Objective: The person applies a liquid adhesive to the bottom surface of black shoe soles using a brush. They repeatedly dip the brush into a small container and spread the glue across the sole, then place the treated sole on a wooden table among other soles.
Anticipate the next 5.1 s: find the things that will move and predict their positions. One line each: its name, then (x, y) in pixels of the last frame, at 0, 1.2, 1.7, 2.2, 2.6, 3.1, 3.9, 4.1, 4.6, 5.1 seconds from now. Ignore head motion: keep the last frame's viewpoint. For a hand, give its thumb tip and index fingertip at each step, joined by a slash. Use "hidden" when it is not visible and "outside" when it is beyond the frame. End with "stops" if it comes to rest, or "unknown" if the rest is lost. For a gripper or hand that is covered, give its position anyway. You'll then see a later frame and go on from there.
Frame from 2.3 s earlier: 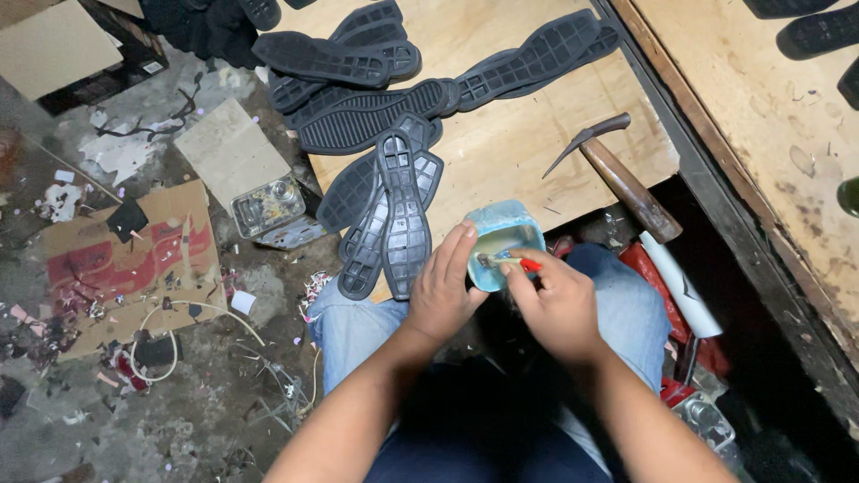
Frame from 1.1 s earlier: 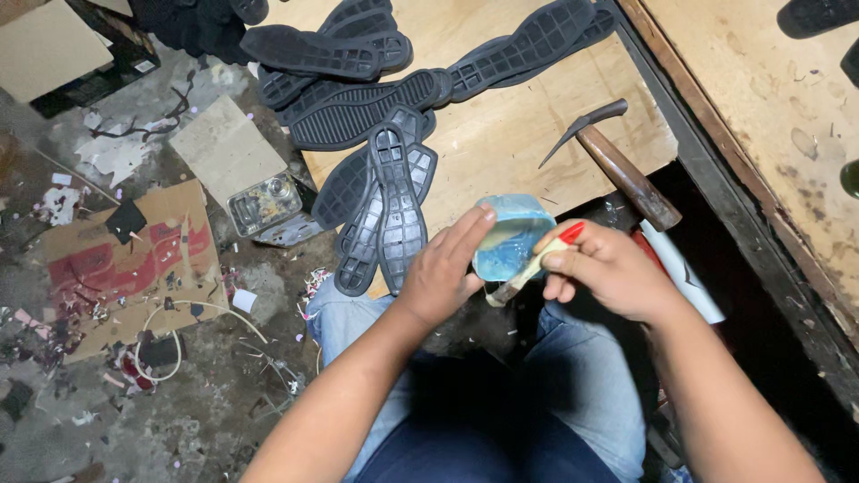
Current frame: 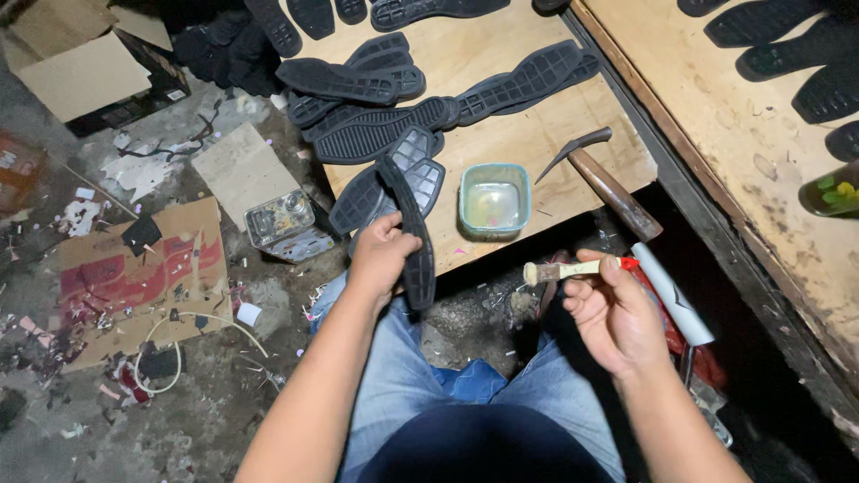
glue brush with red-tipped cream handle: (581, 270) (588, 335) (563, 363) (566, 401) (540, 381) (599, 300) (565, 345) (576, 317) (569, 329) (604, 305)
black rubber shoe sole: (411, 231) (399, 424) (400, 417) (403, 405) (407, 401) (428, 407) (423, 404) (419, 403) (412, 398) (403, 392)
left hand: (419, 239)/(414, 214) (368, 412)/(440, 297) (367, 420)/(449, 288) (380, 416)/(445, 284) (390, 403)/(453, 280) (426, 438)/(467, 295) (426, 423)/(469, 302) (410, 406)/(463, 302) (397, 398)/(461, 294) (387, 376)/(457, 292)
right hand: (614, 259)/(586, 256) (602, 346)/(580, 314) (554, 376)/(547, 349) (549, 400)/(541, 372) (533, 385)/(532, 362) (587, 298)/(587, 287) (539, 348)/(554, 328) (550, 320)/(567, 304) (551, 323)/(566, 307) (577, 304)/(589, 287)

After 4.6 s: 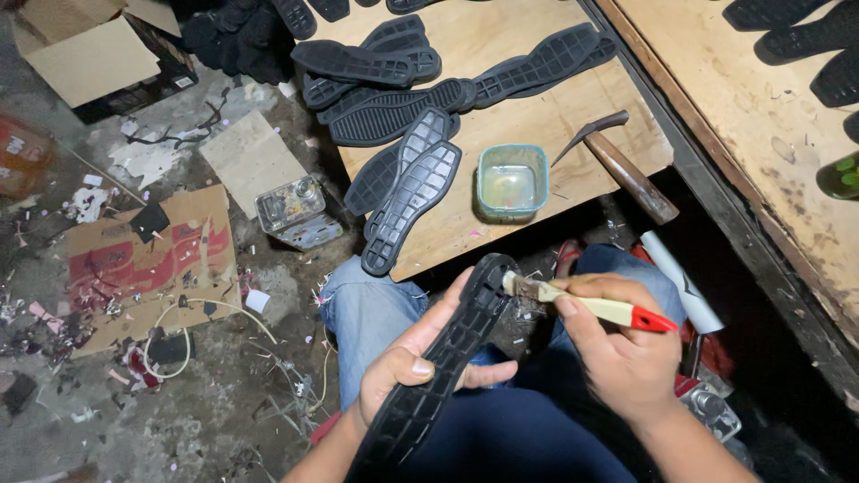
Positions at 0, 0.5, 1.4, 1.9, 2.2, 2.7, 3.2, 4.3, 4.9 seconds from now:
glue brush with red-tipped cream handle: (591, 305) (625, 281) (560, 361) (584, 305) (534, 183) (546, 173) (568, 310) (557, 363) (572, 381)
black rubber shoe sole: (438, 368) (428, 363) (432, 322) (425, 320) (412, 319) (401, 308) (431, 305) (453, 250) (454, 215)
left hand: (423, 368)/(480, 272) (410, 348)/(475, 270) (380, 325)/(454, 232) (385, 318)/(440, 246) (372, 321)/(426, 258) (358, 322)/(415, 247) (376, 343)/(452, 242) (392, 301)/(450, 192) (401, 275)/(443, 156)
right hand: (572, 299)/(587, 283) (598, 280)/(610, 263) (549, 368)/(548, 355) (565, 320)/(567, 294) (516, 192)/(521, 175) (530, 186)/(535, 165) (554, 330)/(553, 313) (529, 370)/(534, 345) (534, 378)/(539, 353)

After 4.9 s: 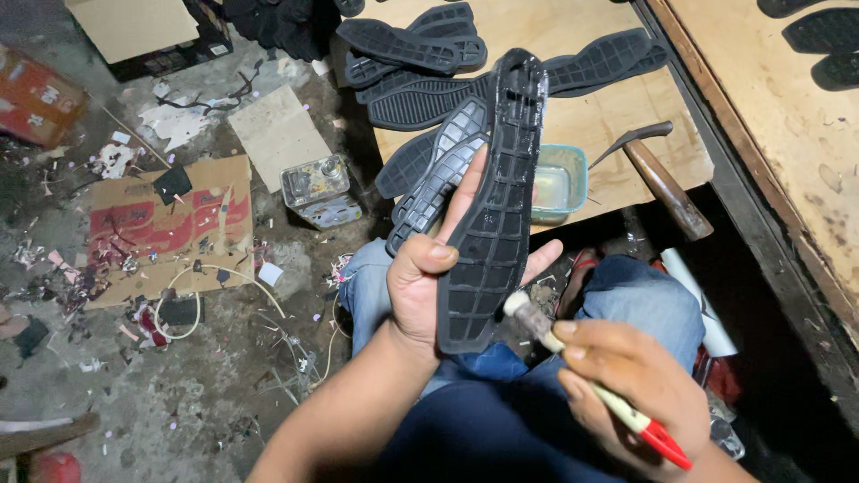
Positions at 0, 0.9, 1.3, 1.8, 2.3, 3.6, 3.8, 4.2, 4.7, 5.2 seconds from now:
glue brush with red-tipped cream handle: (597, 384) (548, 187) (601, 201) (577, 295) (574, 302) (562, 344) (546, 336) (539, 377) (593, 317) (651, 282)
black rubber shoe sole: (497, 204) (436, 247) (437, 214) (490, 203) (494, 217) (510, 244) (513, 253) (513, 260) (513, 283) (503, 304)
left hand: (440, 258)/(490, 145) (392, 260)/(435, 186) (393, 236)/(433, 161) (457, 212)/(475, 155) (463, 218)/(487, 162) (419, 209)/(512, 174) (421, 216)/(516, 191) (411, 222)/(518, 191) (419, 238)/(531, 220) (405, 257)/(527, 242)
right hand: (558, 376)/(567, 352) (530, 201)/(536, 185) (589, 206)/(591, 188) (547, 303)/(557, 277) (543, 311)/(543, 289) (547, 354)/(541, 320) (526, 344)/(521, 316) (523, 372)/(517, 344) (565, 323)/(563, 294) (620, 277)/(632, 244)

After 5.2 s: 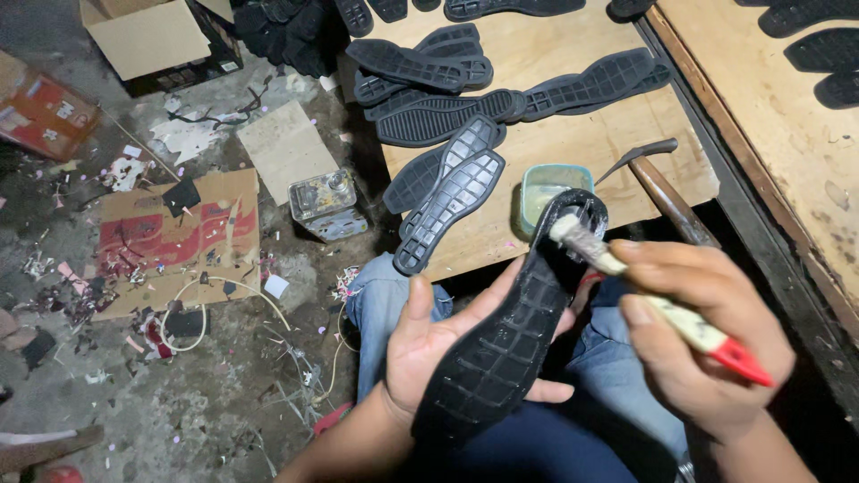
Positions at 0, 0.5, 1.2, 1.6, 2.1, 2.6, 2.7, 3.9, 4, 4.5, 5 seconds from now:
glue brush with red-tipped cream handle: (660, 303) (560, 201) (601, 315) (547, 369) (556, 342) (599, 289) (615, 273) (535, 360) (581, 298) (657, 255) (599, 298)
black rubber shoe sole: (511, 322) (412, 344) (446, 346) (451, 354) (451, 357) (451, 357) (449, 350) (470, 311) (474, 312) (464, 322) (473, 290)
left hand: (415, 275)/(534, 260) (333, 283)/(451, 257) (415, 281)/(484, 250) (417, 286)/(489, 256) (419, 298)/(496, 265) (418, 314)/(498, 268) (415, 311)/(495, 264) (401, 251)/(498, 235) (405, 253)/(507, 233) (405, 259)/(500, 249) (399, 246)/(496, 227)
right hand: (630, 298)/(641, 265) (546, 217)/(554, 203) (583, 323)/(590, 298) (523, 374)/(524, 349) (529, 346)/(543, 324) (578, 282)/(589, 265) (587, 275)/(598, 262) (514, 365)/(510, 348) (548, 319)/(547, 301) (628, 256)/(632, 241) (576, 305)/(579, 284)

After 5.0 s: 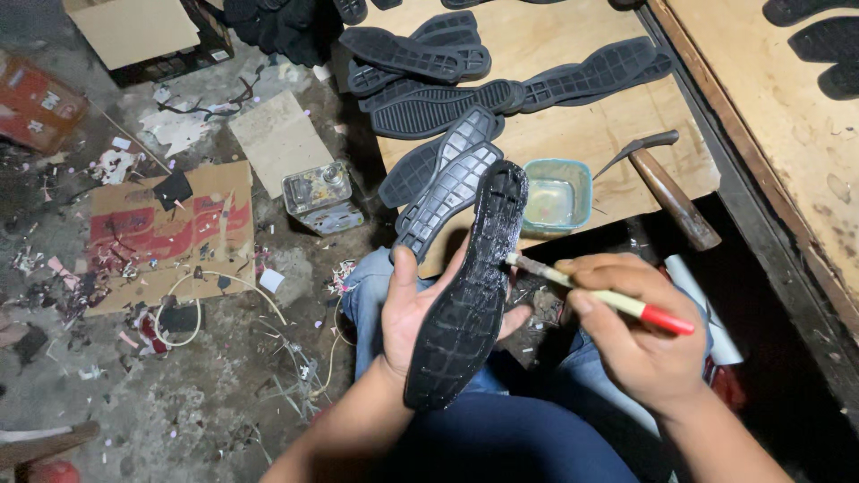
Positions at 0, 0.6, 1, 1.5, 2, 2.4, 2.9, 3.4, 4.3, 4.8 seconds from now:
glue brush with red-tipped cream handle: (600, 295) (562, 343) (542, 386) (553, 350) (659, 257) (645, 269) (680, 250) (613, 327) (700, 280) (822, 46)
black rubber shoe sole: (471, 287) (472, 245) (471, 223) (495, 250) (484, 306) (467, 330) (424, 318) (478, 308) (577, 255) (706, 42)
left hand: (395, 243)/(494, 222) (388, 211)/(486, 182) (392, 192)/(474, 158) (413, 212)/(508, 181) (405, 259)/(512, 236) (387, 288)/(498, 267) (362, 277)/(446, 256) (407, 260)/(516, 263) (477, 271)/(492, 241) (625, 23)/(613, 39)
right hand: (576, 302)/(580, 281) (543, 353)/(547, 330) (526, 397)/(523, 375) (527, 345)/(533, 326) (627, 258)/(635, 242) (631, 267)/(636, 254) (703, 232)/(676, 238) (642, 279)/(590, 266) (743, 224)/(682, 214) outside

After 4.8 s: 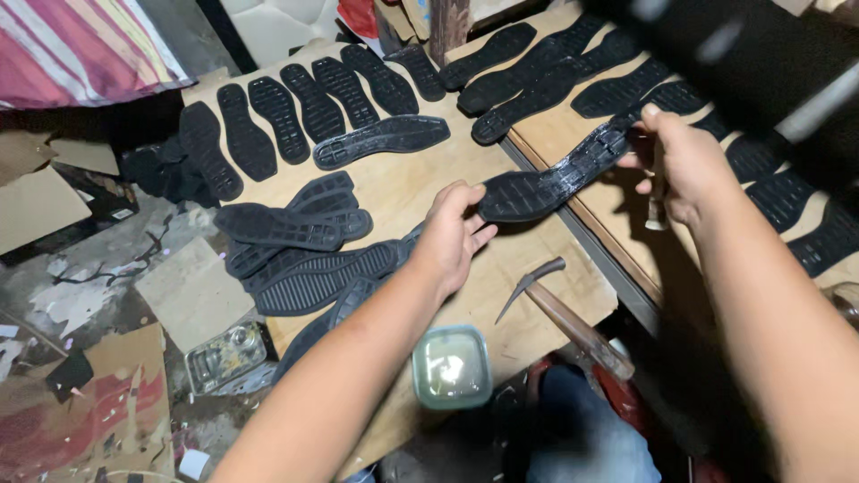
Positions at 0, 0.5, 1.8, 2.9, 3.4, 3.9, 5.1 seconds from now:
glue brush with red-tipped cream handle: (658, 177) (636, 117) (474, 348) (501, 366) (509, 375) (552, 421) outside
black rubber shoe sole: (564, 174) (559, 116) (560, 131) stops
black rubber shoe sole: (419, 239) (419, 239) (419, 239) (451, 215) outside outside outside
left hand: (482, 179)/(481, 182) (500, 109)/(513, 110) (459, 415)/(423, 373) (451, 237)/(448, 189) outside/(175, 415) outside outside
right hand: (637, 90)/(619, 115) (595, 8)/(588, 35) (471, 362)/(469, 346) (500, 379)/(503, 358) (511, 376)/(523, 366) (575, 414)/(553, 402) outside

